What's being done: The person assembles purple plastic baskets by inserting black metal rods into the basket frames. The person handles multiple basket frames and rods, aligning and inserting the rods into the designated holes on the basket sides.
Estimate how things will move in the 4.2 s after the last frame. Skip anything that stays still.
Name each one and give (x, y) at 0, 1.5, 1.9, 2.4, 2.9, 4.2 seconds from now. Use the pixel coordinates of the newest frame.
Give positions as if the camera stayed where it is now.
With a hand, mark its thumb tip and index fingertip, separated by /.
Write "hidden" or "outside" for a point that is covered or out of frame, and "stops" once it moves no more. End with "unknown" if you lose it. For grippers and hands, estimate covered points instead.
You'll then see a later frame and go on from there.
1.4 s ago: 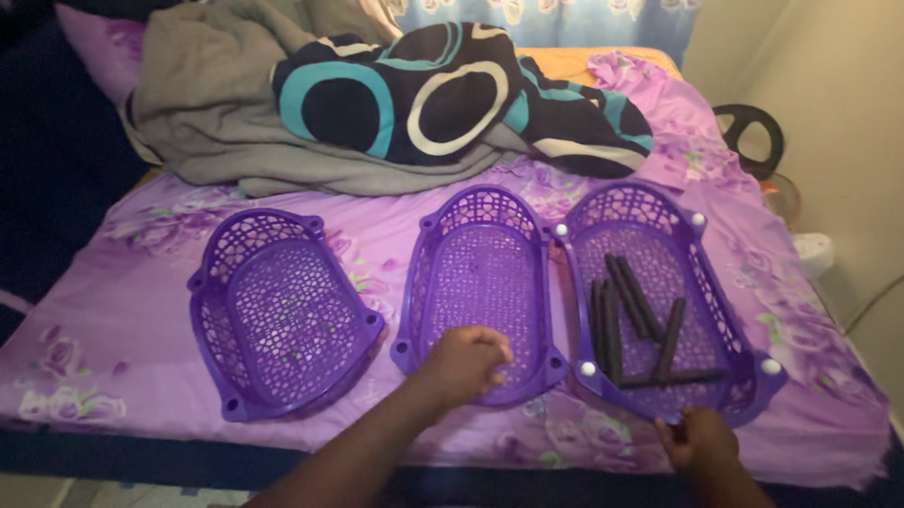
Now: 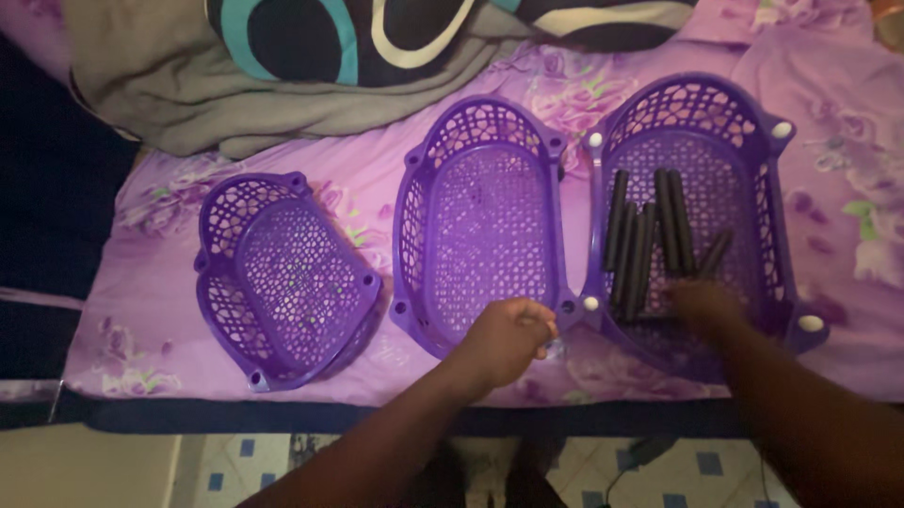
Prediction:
black rod: hidden hidden (666, 214) (375, 351) (359, 341) (368, 315)
black rod: hidden hidden (643, 216) (317, 389) (294, 372) (307, 347)
black rod: hidden hidden (626, 218) (305, 405) (284, 379) (300, 353)
black rod: hidden hidden (608, 224) (291, 413) (278, 387) (294, 362)
left hand: (550, 328)/(553, 325) (532, 329)/(534, 326) (458, 322)/(467, 322) (323, 400)/(342, 401) (300, 353)/(313, 357) (313, 339)/(317, 336)
right hand: (679, 299)/(690, 293) (631, 288)/(652, 296) (585, 282)/(589, 297) (291, 451)/(295, 434) (311, 421)/(332, 434) (349, 319)/(355, 300)

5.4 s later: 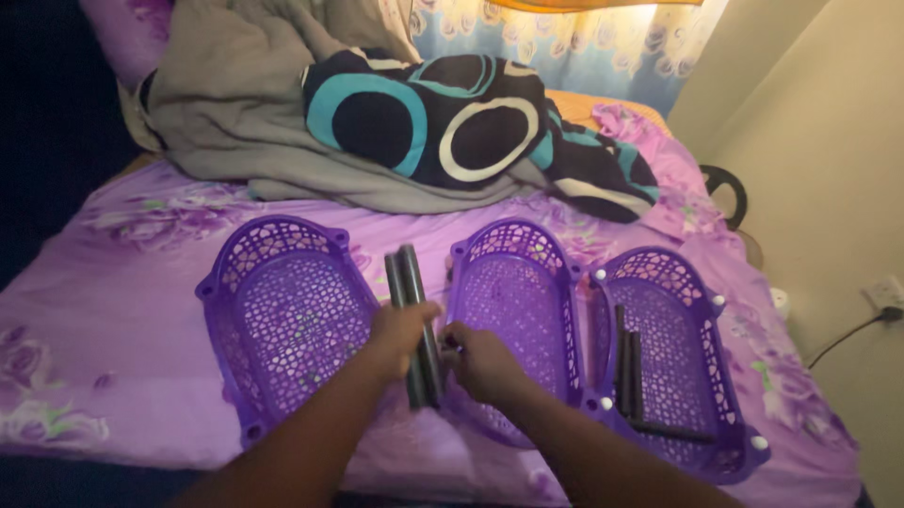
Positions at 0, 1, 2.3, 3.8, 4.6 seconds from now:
purple plastic basket with caster wheels: (514, 322) (514, 322) (507, 259) (518, 249) (518, 249)
black rod: (449, 349) (435, 258) stops
black rod: (422, 322) (486, 252) (515, 288) (534, 305) (574, 318)
black rod: (414, 327) (476, 261) (505, 292) (514, 274) (483, 342)
black rod: (404, 332) (468, 266) (498, 296) (509, 293) (472, 351)
left hand: (436, 306)/(430, 313) (495, 229)/(486, 238) (533, 268)/(519, 287) (536, 275)/(527, 273) (495, 337)/(490, 335)
right hand: (447, 353)/(449, 335) (488, 388)/(486, 377) (491, 370)/(487, 356) (540, 347)/(538, 350) (591, 318)/(591, 307)

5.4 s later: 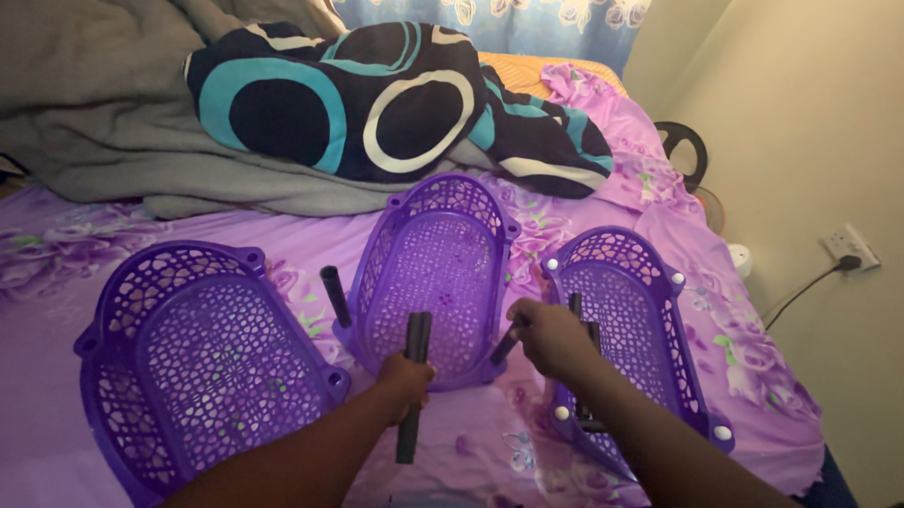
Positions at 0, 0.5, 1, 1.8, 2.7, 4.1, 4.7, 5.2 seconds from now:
purple plastic basket with caster wheels: (432, 279) (432, 279) (432, 279) (432, 279) (432, 279) (454, 271) (407, 306) (406, 270)
black rod: (507, 340) (509, 334) (508, 335) (509, 339) (482, 201) stops
black rod: (420, 381) (420, 377) (419, 380) (416, 381) (448, 311) (572, 343) (558, 341) (616, 346)
black rod: (410, 388) (410, 383) (409, 385) (405, 385) (422, 315) (308, 343) (310, 338) (368, 328)
left hand: (436, 369)/(429, 365) (436, 366)/(430, 366) (436, 367)/(429, 367) (433, 364)/(425, 363) (453, 284)/(457, 296) (325, 308)/(330, 313) (333, 297)/(334, 313) (372, 301)/(367, 308)
right hand: (517, 332)/(511, 317) (510, 334)/(511, 312) (505, 334)/(515, 313) (511, 335)/(514, 316) (443, 348)/(447, 345) (544, 363)/(541, 377) (547, 355)/(549, 368) (586, 360)/(579, 371)

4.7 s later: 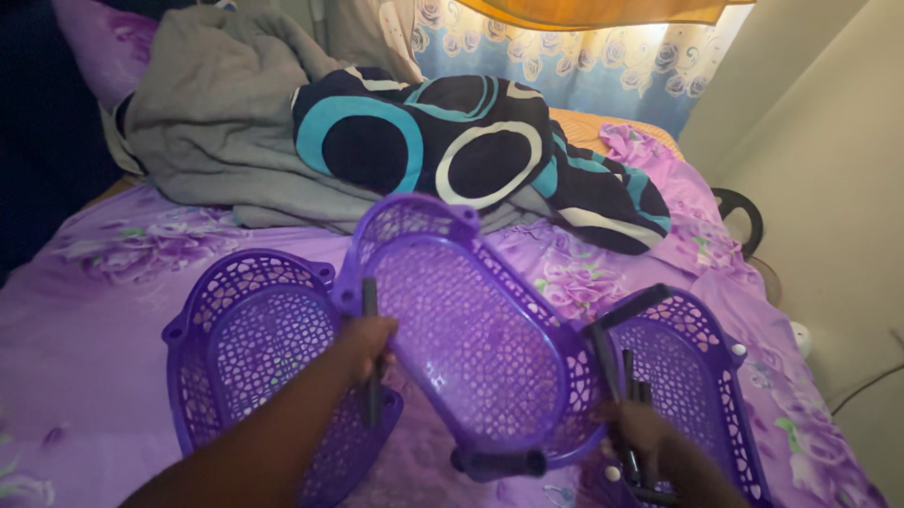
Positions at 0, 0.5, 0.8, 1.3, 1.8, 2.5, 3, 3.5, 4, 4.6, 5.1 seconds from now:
purple plastic basket with caster wheels: (473, 336) (481, 301) (509, 317) (479, 325) (479, 325) (472, 309) (470, 310) (474, 313) (472, 308) (474, 317) (480, 315)
black rod: (613, 395) (685, 408) (748, 410) (585, 327) (403, 343) (349, 315) (338, 309) (312, 320) (330, 331) (321, 337) (348, 339)
black rod: (371, 353) (423, 352) (464, 383) (424, 408) (351, 366) (376, 344) (385, 360) stops
left hand: (399, 316)/(396, 332) (431, 326)/(423, 332) (471, 355)/(469, 363) (440, 374)/(443, 393) (367, 341)/(367, 344) (391, 324)/(387, 320) (406, 334)/(403, 332) (407, 335)/(403, 333) (404, 333)/(401, 333) (405, 328)/(400, 327) (407, 330)/(403, 334)
right hand: (600, 407)/(600, 421) (644, 419)/(634, 430) (687, 428)/(675, 437) (585, 376)/(592, 369) (466, 366)/(467, 356) (457, 338)/(477, 319) (456, 322)/(467, 296) (437, 324)/(450, 300) (436, 325)/(460, 312) (439, 328)/(454, 313) (445, 342)/(462, 328)

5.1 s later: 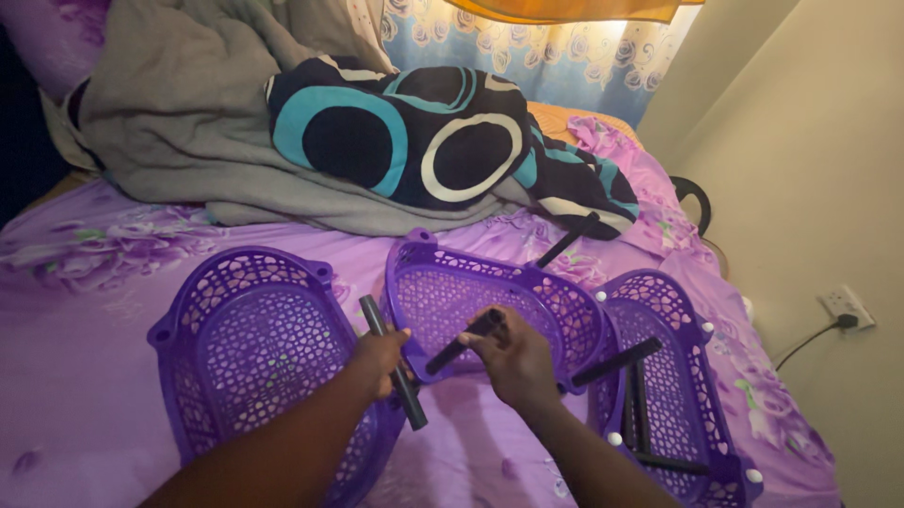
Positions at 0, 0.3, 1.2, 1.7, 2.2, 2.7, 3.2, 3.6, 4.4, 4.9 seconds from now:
purple plastic basket with caster wheels: (494, 310) (496, 309) (485, 307) (496, 260) (514, 269) (504, 295) (496, 276) (496, 299) (499, 336) (508, 328)
black rod: (462, 343) (462, 340) (612, 380) stops
black rod: (393, 361) (395, 356) (393, 353) (436, 349) (441, 382) (407, 368) (440, 385) (450, 410) (448, 361) (457, 336)
left hand: (409, 329)/(403, 333) (410, 321)/(405, 332) (405, 320)/(395, 331) (439, 320)/(441, 326) (446, 339)/(448, 352) (421, 331)/(424, 343) (442, 348)/(446, 348) (456, 371)/(439, 376) (459, 327)/(457, 332) (432, 313)/(439, 326)
right hand: (463, 339)/(478, 323) (465, 336)/(477, 304) (500, 366)/(503, 360) (523, 333)/(497, 348) (535, 330)/(531, 329) (567, 344)/(564, 353) (563, 393)/(555, 400) (513, 389)/(501, 392) (519, 440)/(511, 449) (480, 361)/(485, 341)

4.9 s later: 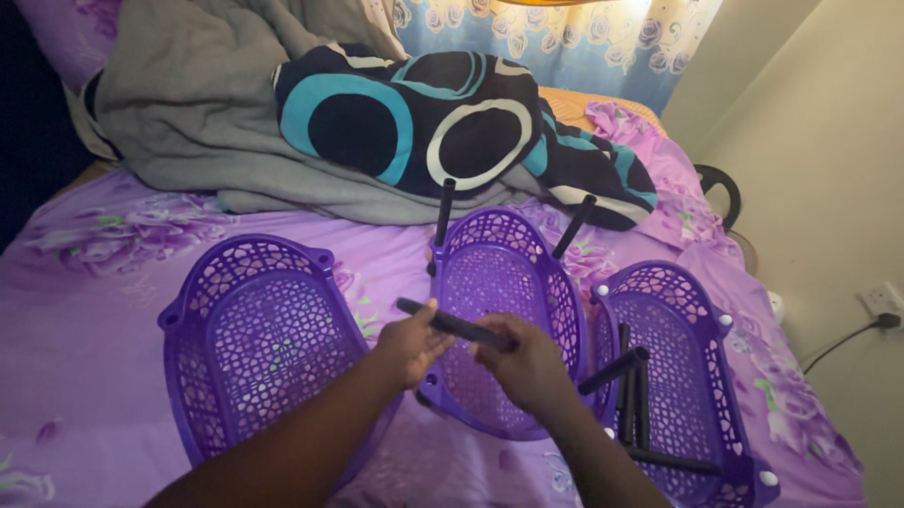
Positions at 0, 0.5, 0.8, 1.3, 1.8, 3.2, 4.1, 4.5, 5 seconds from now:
purple plastic basket with caster wheels: (504, 317) (500, 317) (499, 317) (505, 318) (507, 314) (552, 311) (571, 317) (565, 316) (562, 312)
black rod: (455, 325) (456, 352) (451, 362) (443, 359) (440, 360) (524, 326) (544, 330) (549, 330) (536, 324)
left hand: (433, 302)/(440, 315) (421, 390)/(419, 390) (409, 416)/(414, 394) (417, 429)/(410, 409) (420, 390)/(426, 392) (456, 338)/(459, 340) (465, 345)/(472, 344) (461, 345)/(469, 342) (457, 345)/(464, 347)
right hand: (473, 350)/(480, 330) (467, 348)/(476, 329) (459, 358)/(465, 343) (451, 362)/(438, 326) (438, 367)/(439, 346) (538, 327)/(543, 309) (554, 329)/(563, 319) (557, 323)/(564, 307) (544, 323)/(551, 305)

